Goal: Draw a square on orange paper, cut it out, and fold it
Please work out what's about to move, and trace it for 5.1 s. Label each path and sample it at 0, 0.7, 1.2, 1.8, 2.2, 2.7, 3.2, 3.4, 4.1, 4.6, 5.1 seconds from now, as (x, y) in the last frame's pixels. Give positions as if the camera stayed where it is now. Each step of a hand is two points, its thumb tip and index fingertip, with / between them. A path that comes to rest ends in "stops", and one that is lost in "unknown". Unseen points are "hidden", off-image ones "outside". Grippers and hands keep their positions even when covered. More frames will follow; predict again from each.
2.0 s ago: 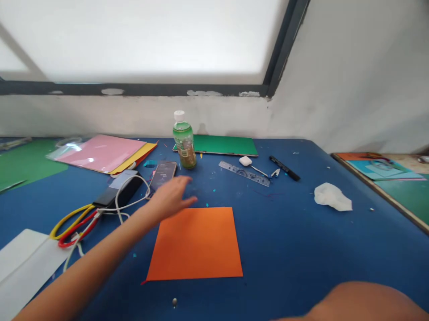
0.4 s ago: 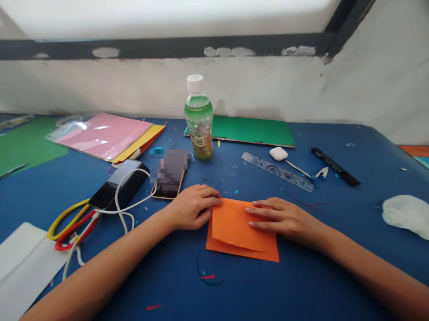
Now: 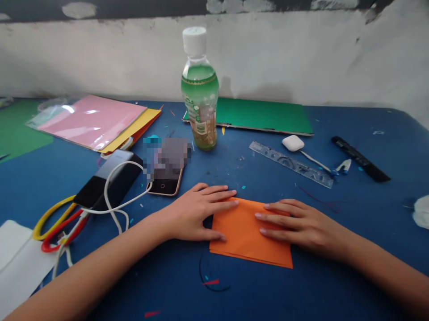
orange paper sheet: (249, 233) (251, 232) (252, 233) (252, 233) (252, 232) (242, 231) (249, 229) (250, 229) (243, 241) (241, 270) (259, 264)
left hand: (225, 241)/(241, 204) (222, 250)/(243, 204) (224, 253)/(241, 201) (225, 253)/(240, 202) (235, 235)/(241, 204) (233, 235)/(241, 204) (224, 237)/(230, 202) (219, 243)/(230, 202) (235, 246)/(229, 216) (233, 230)/(231, 234) (218, 217)/(215, 225)
right hand: (285, 234)/(261, 232) (284, 234)/(264, 237) (285, 236)/(265, 238) (284, 235)/(265, 238) (291, 239)/(263, 238) (244, 232)/(237, 207) (289, 229)/(275, 209) (289, 225)/(277, 209) (251, 232)/(243, 205) (253, 234)/(247, 236) (281, 242)/(272, 248)

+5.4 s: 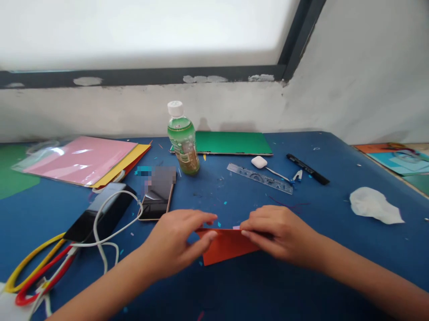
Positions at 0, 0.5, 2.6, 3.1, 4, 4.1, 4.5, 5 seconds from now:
orange paper sheet: (229, 244) (240, 265) (232, 240) (223, 294) (230, 224) (233, 219) (257, 217) (230, 246)
left hand: (208, 226)/(214, 220) (225, 265)/(228, 264) (207, 223)/(197, 243) (228, 253)/(223, 265) (212, 219)/(202, 231) (220, 244)/(213, 245) (240, 273)/(233, 221) unknown
right hand: (249, 228)/(242, 233) (264, 264)/(256, 272) (258, 229)/(256, 232) (232, 259)/(247, 269) (249, 194)/(251, 201) (251, 189)/(252, 194) (275, 175)/(269, 180) (241, 204)/(239, 207)

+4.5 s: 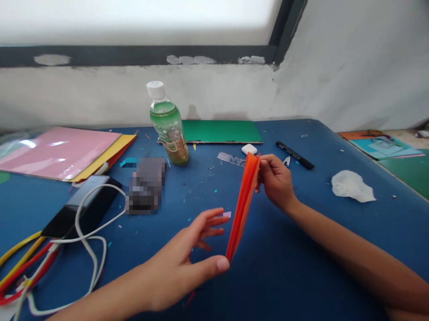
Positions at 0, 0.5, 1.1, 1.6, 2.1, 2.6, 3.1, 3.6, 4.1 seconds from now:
orange paper sheet: (244, 203) (219, 233) (221, 242) (221, 232) (224, 243) (224, 239) (229, 214) (231, 211) (231, 211)
clear plastic ruler: (238, 161) (238, 161) (246, 163) (243, 165) (238, 168) (224, 193) (229, 199) (226, 188) (225, 188)
right hand: (262, 161)/(256, 167) (230, 192)/(228, 195) (255, 173)/(251, 160) (255, 172)/(242, 159) (256, 171)/(238, 162) (239, 198)/(228, 189) (244, 203)/(233, 199) (245, 198)/(234, 193) (247, 198)/(234, 193)

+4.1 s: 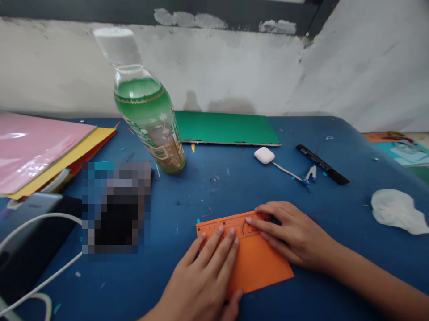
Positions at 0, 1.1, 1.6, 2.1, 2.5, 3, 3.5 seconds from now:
orange paper sheet: (247, 254) (251, 297) (259, 302) (255, 298) (251, 295) stops
clear plastic ruler: (243, 228) (245, 286) (257, 287) (273, 306) (260, 298) (256, 298) (259, 295)
left hand: (243, 289)/(241, 243) outside/(228, 284) outside/(229, 283) outside/(228, 280) outside/(227, 279) outside/(226, 277) outside/(227, 276)
right hand: (268, 233)/(248, 223) (271, 260)/(252, 259) (268, 266)/(250, 245) (236, 162)/(233, 148) (230, 139)/(236, 131) (231, 140)/(234, 131) (239, 127)/(242, 122)

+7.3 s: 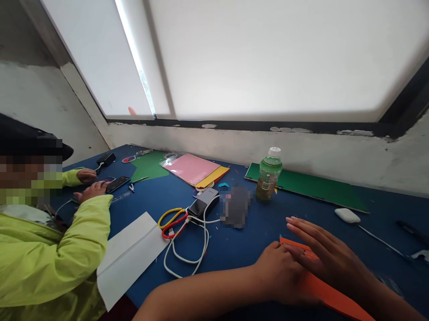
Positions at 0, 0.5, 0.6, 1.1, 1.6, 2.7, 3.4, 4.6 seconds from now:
orange paper sheet: hidden hidden hidden (332, 269) (331, 272) (320, 268) (324, 274) (326, 275)
clear plastic ruler: hidden hidden hidden (353, 268) (356, 269) (341, 257) (323, 260) (321, 256)
right hand: (293, 246)/(287, 227) (293, 251)/(285, 232) (293, 251)/(286, 232) (287, 243)/(275, 230) (284, 243)/(272, 235) (338, 305)/(313, 255) (345, 279)/(319, 268) (341, 265)/(325, 257)

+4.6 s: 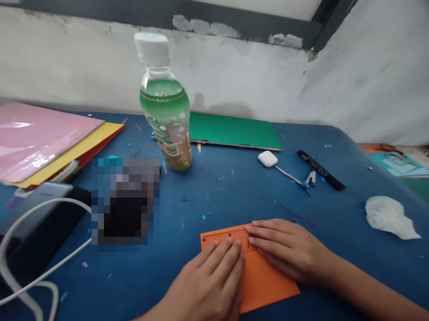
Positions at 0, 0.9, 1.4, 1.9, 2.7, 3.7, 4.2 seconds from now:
clear plastic ruler: (245, 242) (245, 241) (245, 241) (245, 242) (251, 239) stops
black marker pen: (321, 169) (321, 169) (321, 169) (321, 169) (321, 169) (325, 160) (328, 143)
right hand: (266, 248)/(250, 242) (265, 248)/(251, 242) (264, 247)/(250, 241) (264, 246)/(250, 241) (276, 232)/(262, 224) (322, 169)/(319, 172) (319, 159)/(295, 155)

